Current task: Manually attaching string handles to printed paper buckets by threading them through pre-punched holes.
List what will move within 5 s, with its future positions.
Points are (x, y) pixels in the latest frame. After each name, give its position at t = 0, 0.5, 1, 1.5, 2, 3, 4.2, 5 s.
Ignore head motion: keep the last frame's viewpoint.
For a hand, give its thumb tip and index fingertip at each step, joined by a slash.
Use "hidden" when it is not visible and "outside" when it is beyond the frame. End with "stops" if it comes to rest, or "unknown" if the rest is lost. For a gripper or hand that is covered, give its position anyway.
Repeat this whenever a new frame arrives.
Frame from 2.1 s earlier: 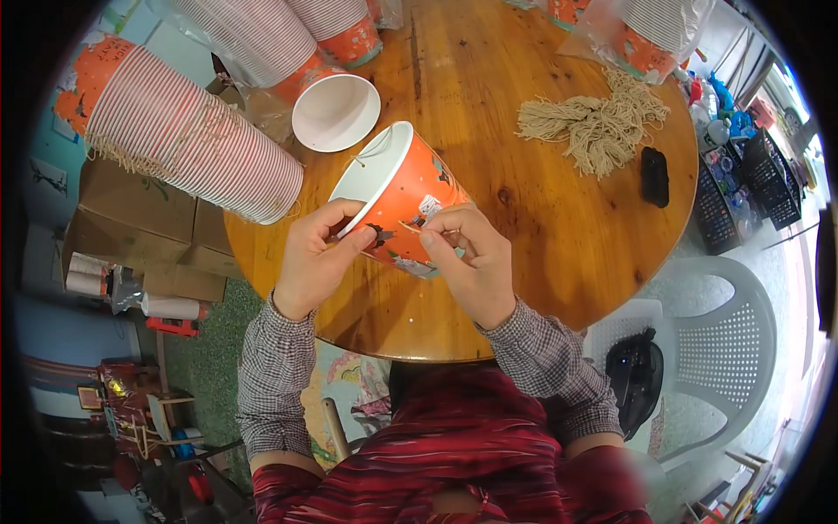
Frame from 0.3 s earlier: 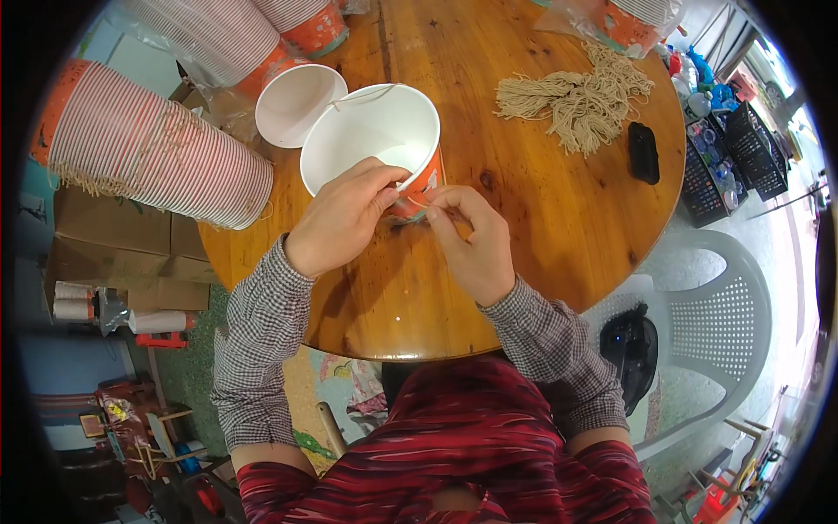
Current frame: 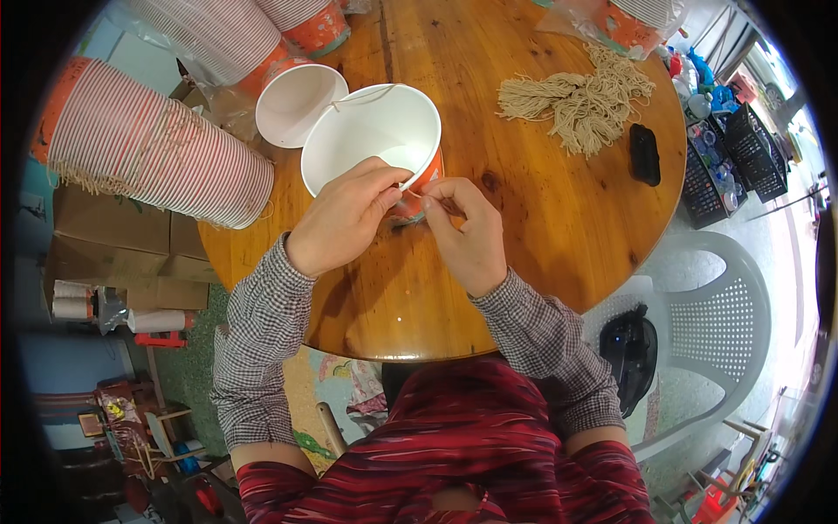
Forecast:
orange printed paper bucket: (376, 148) (387, 146) (366, 130) (368, 123) (382, 117) (380, 109) (386, 117) (395, 113)
tan string handle: (415, 195) (452, 178) (393, 149) (399, 118) (416, 118) (383, 99) (390, 105) (407, 108)
left hand: (399, 192)/(408, 178) (395, 201)/(389, 201) (380, 143)/(379, 135) (387, 162)/(388, 152) (413, 166)/(417, 167) (404, 135)/(411, 143) (391, 158)/(403, 164) (393, 161)/(401, 159)
right hand: (429, 202)/(433, 195) (472, 171)/(474, 160) (398, 158)/(403, 152) (412, 154)/(409, 145) (439, 142)/(434, 134) (449, 144)/(439, 123) (404, 165)/(399, 155) (417, 163)/(419, 161)

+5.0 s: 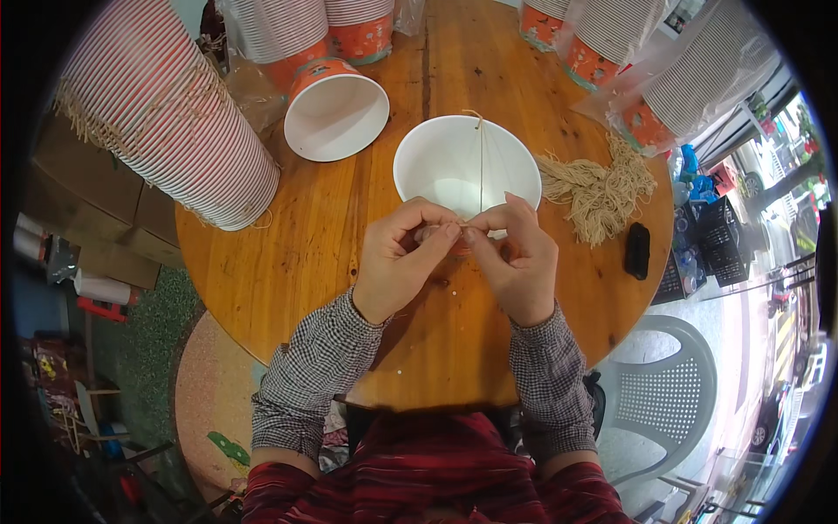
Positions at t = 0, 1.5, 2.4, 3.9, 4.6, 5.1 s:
orange printed paper bucket: (466, 177) (460, 185) (455, 186) (494, 213) (496, 247) (517, 255)
tan string handle: (481, 177) (469, 181) (480, 183) (535, 205) (510, 243) (556, 263)
left hand: (454, 227)/(460, 226) (443, 223)/(457, 230) (448, 238)/(448, 229) (473, 247)/(478, 232) (452, 278)/(450, 279) (465, 307)/(465, 298)
right hand: (472, 233)/(476, 232) (463, 241)/(469, 232) (473, 232)/(473, 231) (486, 246)/(479, 219) (560, 198)/(567, 183) (606, 216)/(601, 208)

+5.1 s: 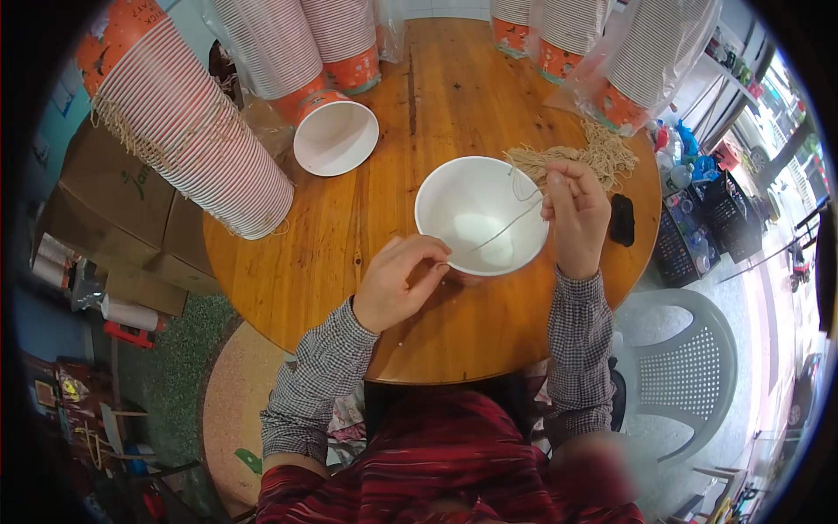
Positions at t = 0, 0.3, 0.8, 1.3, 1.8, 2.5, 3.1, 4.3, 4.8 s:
orange printed paper bucket: (481, 217) (482, 215) (444, 227) (432, 225) (425, 212) (423, 207) hidden (122, 41) (113, 46)
tan string handle: (516, 220) (527, 221) (513, 219) (485, 231) (471, 245) hidden hidden hidden hidden
left hand: (444, 268)/(442, 259) (452, 265)/(458, 249) (392, 263)/(396, 257) (389, 271)/(389, 258) (393, 265)/(394, 255) (429, 271)/(436, 252) unknown
right hand: (555, 173)/(550, 168) (562, 187)/(556, 183) (534, 193)/(532, 198) (502, 228)/(499, 223) (479, 315)/(465, 304) (495, 267)/(487, 256) (487, 279)/(482, 267) (493, 286)/(486, 273) (489, 288)/(483, 276)

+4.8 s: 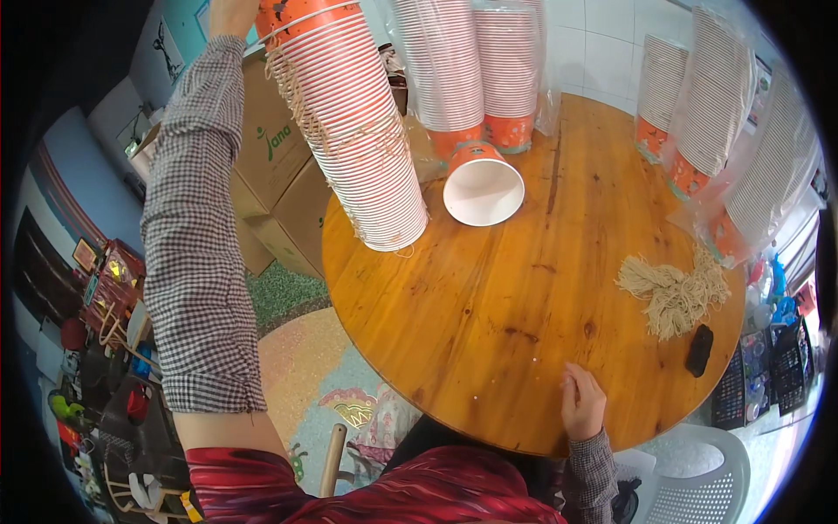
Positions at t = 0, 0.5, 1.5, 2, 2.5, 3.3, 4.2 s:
orange printed paper bucket: (483, 185) (483, 185) (518, 201) (552, 219) (524, 228) (540, 211) (540, 211)
left hand: outside outside (494, 232)/(490, 220) (504, 239)/(516, 254) (497, 269)/(516, 278) (562, 300)/(568, 308) (553, 298)/(548, 307)
right hand: (573, 377)/(573, 364) (578, 379)/(578, 366) (641, 270)/(643, 269) (640, 300)/(643, 300) (634, 296)/(637, 300) (635, 291)/(639, 294) (560, 308)/(563, 306)

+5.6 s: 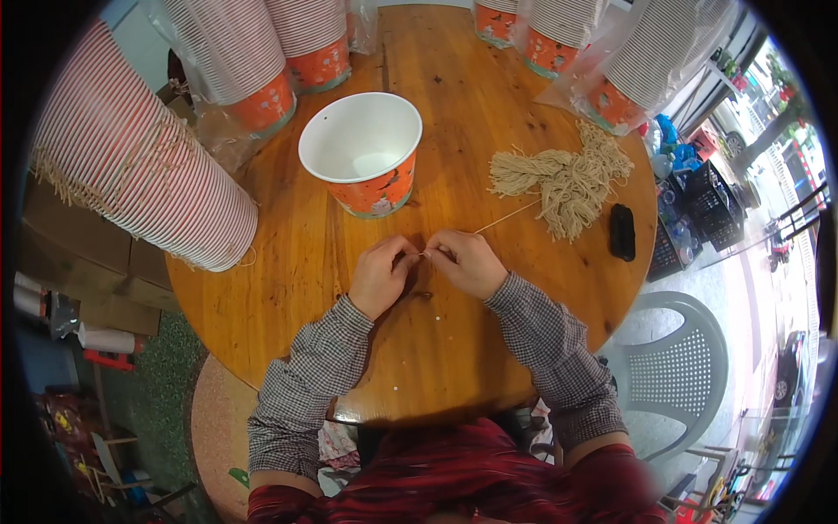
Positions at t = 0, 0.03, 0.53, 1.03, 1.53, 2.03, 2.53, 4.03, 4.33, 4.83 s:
orange printed paper bucket: (363, 153) (363, 153) (363, 153) (363, 153) (363, 153) (363, 153) (367, 153) (374, 162) (359, 174) (390, 173)
tan string handle: (498, 223) (497, 222) (496, 222) (490, 235) (498, 222) (502, 223) (510, 222) (627, 200) (593, 218) (437, 296)
small black phone: (622, 232) (622, 232) (622, 232) (622, 232) (622, 232) (622, 232) (622, 232) (640, 145) (637, 156) (637, 156)
left hand: (417, 256)/(413, 251) (417, 256)/(412, 251) (410, 257)/(405, 253) (411, 252)/(407, 248) (410, 251)/(407, 246) (399, 245)/(395, 242) (375, 189)/(359, 150) (374, 216)/(377, 204) (335, 202)/(332, 190) (337, 215)/(334, 200)
right hand: (434, 252)/(440, 249) (434, 252)/(440, 250) (432, 256)/(437, 251) (427, 267)/(428, 264) (436, 249)/(439, 245) (441, 241)/(443, 240) (450, 234)/(453, 232) (647, 150)/(646, 150) (555, 156)/(552, 151) (436, 236)/(433, 233)

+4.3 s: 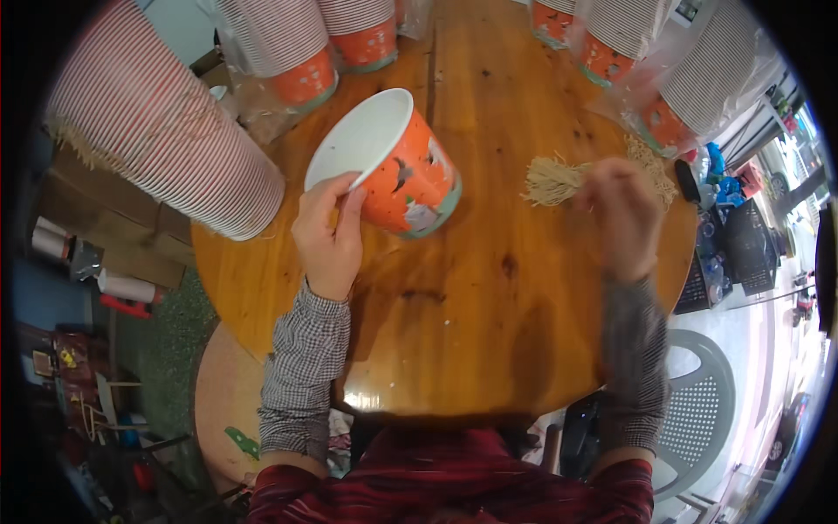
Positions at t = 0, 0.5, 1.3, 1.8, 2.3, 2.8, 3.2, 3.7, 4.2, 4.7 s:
orange printed paper bucket: (385, 165) (418, 168) (429, 177) (436, 177) (432, 180) (449, 183) (433, 182) (461, 185) stops
tan string handle: (629, 244) (449, 302) (453, 295) (451, 293) (449, 295) (510, 287) (508, 291) (502, 299) (502, 299) (434, 286)
left hand: (358, 190)/(357, 177) (359, 204)/(359, 187) (406, 229)/(407, 217) (407, 231)/(409, 224) (393, 223)/(391, 205) (411, 240)/(414, 222) (412, 233)/(415, 229) (418, 235)/(419, 241) (415, 228)/(420, 233) (419, 235)/(421, 230)
right hand: (597, 174)/(594, 168) (458, 240)/(456, 236) (461, 248)/(461, 241) (458, 250)/(459, 244) (450, 259)/(451, 253) (434, 278)/(433, 271) (422, 296)/(421, 292) (407, 312)/(412, 311) (407, 321)/(414, 317) (449, 268)/(453, 262)

